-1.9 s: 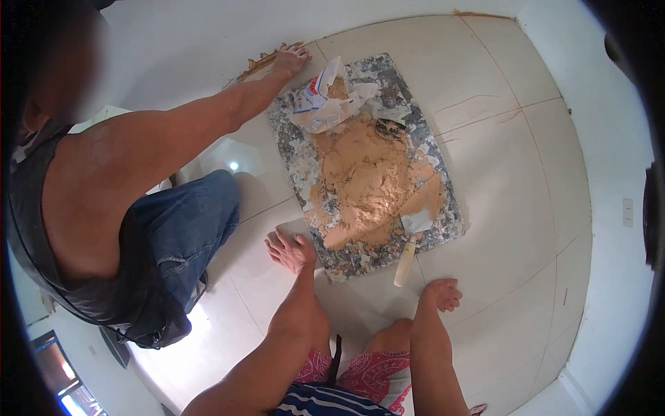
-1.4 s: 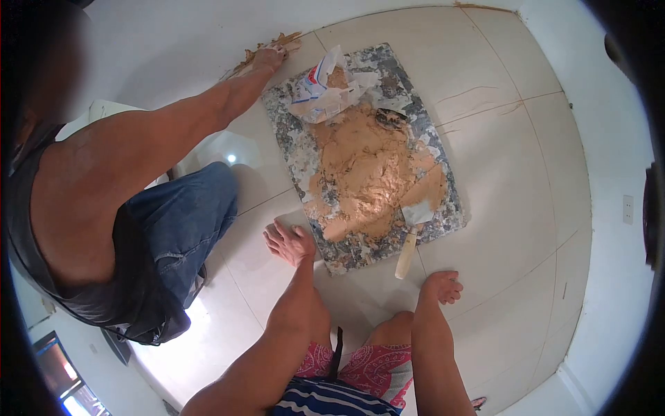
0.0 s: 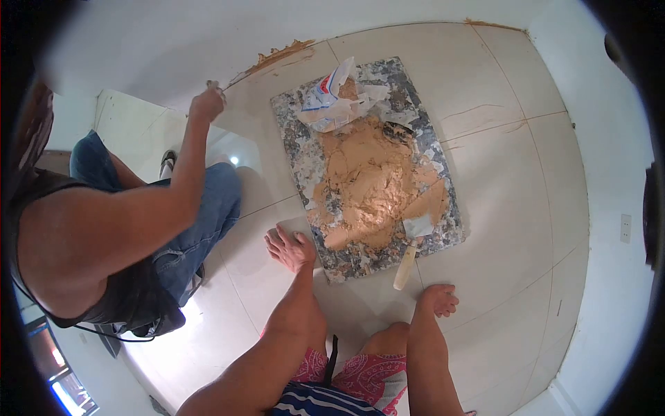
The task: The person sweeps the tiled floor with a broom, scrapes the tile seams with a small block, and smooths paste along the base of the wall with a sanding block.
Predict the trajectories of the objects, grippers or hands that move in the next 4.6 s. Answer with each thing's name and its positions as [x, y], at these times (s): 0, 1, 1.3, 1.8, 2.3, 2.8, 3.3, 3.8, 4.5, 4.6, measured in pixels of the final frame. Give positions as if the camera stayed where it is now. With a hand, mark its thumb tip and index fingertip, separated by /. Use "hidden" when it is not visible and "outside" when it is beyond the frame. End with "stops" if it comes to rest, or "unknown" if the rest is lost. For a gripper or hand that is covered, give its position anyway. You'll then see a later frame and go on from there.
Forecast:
left hand: [297, 235]/[276, 226] [296, 234]/[276, 227] [296, 234]/[276, 226] [295, 234]/[276, 226] [296, 236]/[275, 228] [292, 227]/[274, 220] [314, 196]/[289, 167] [307, 209]/[278, 176] [315, 182]/[302, 161] [314, 178]/[303, 158]
right hand: [454, 289]/[449, 300] [453, 288]/[449, 299] [453, 288]/[449, 300] [453, 288]/[449, 300] [452, 288]/[449, 300] [452, 285]/[449, 301] [455, 291]/[453, 298] [460, 292]/[459, 296] [461, 269]/[465, 277] [461, 263]/[465, 271]

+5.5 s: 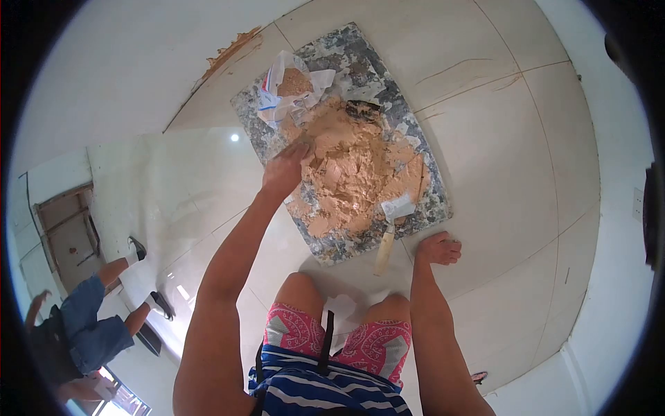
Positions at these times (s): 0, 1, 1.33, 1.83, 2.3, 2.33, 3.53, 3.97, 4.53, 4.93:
small paste-covered scraper: [304, 144] [288, 147] [294, 165] [239, 178] [196, 127] [193, 128] [200, 81] [202, 77] [204, 76] [196, 83]
left hand: [293, 161]/[305, 146] [277, 155]/[287, 142] [287, 187]/[295, 152] [225, 192]/[232, 173] [190, 134]/[194, 131] [190, 135]/[193, 131] [194, 96]/[195, 84] [197, 93]/[201, 83] [200, 93]/[204, 83] [196, 97]/[196, 85]
right hand: [448, 233]/[457, 244] [447, 232]/[457, 243] [448, 234]/[456, 243] [444, 274]/[444, 271] [261, 178]/[270, 175] [257, 182]/[265, 178] [235, 170]/[236, 162] stops

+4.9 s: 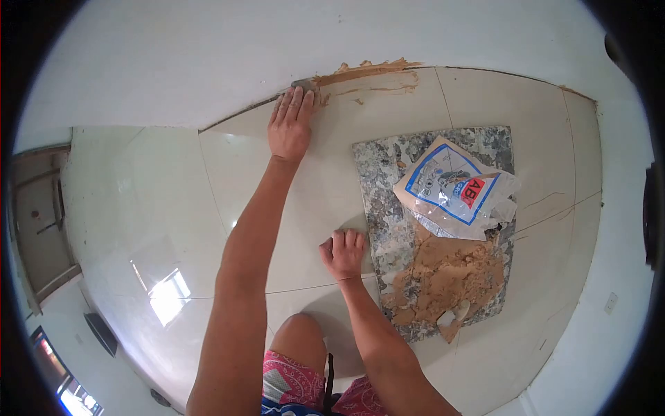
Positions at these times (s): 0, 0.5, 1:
small paste-covered scraper: [304, 87] [312, 87] [288, 92]
left hand: [303, 112]/[313, 95] [312, 109]/[318, 89] [287, 106]/[291, 92]

